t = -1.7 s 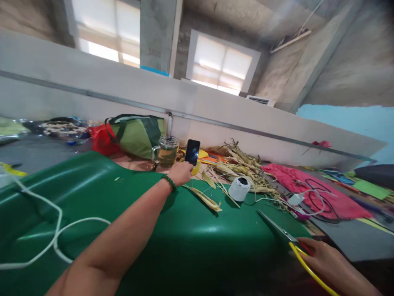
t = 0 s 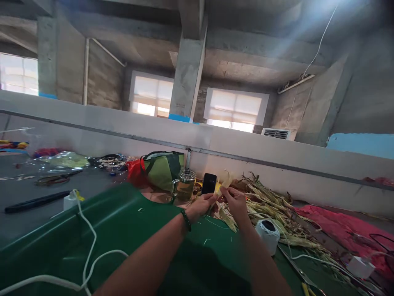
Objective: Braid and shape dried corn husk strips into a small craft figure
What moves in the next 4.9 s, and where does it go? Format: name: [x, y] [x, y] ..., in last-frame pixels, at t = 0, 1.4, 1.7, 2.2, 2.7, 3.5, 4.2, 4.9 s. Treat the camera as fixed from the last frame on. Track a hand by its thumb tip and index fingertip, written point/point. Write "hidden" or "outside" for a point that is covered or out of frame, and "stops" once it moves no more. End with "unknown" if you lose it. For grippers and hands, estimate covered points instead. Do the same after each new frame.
left hand: [220, 193]/[219, 203] [224, 200]/[216, 200] [221, 194]/[214, 197] [221, 192]/[218, 200] [221, 197]/[218, 202] [222, 197]/[218, 205] [225, 205]/[224, 213] [223, 195]/[220, 203]
right hand: [220, 187]/[223, 199] [223, 190]/[222, 193] [225, 189]/[222, 191] [234, 187]/[230, 190] [253, 183]/[252, 189] unknown

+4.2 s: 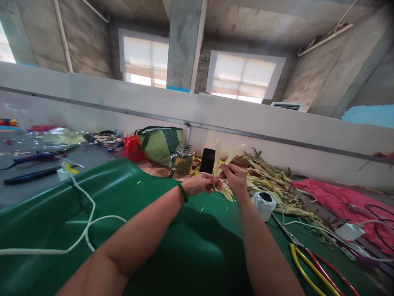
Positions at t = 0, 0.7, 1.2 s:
pale corn husk strip piece: [219, 169] [214, 167] [209, 165]
left hand: [222, 179]/[220, 186] [221, 169]/[217, 177] [218, 169]/[216, 176]
right hand: [221, 164]/[222, 175] [227, 161]/[226, 165] [230, 161]/[226, 162]

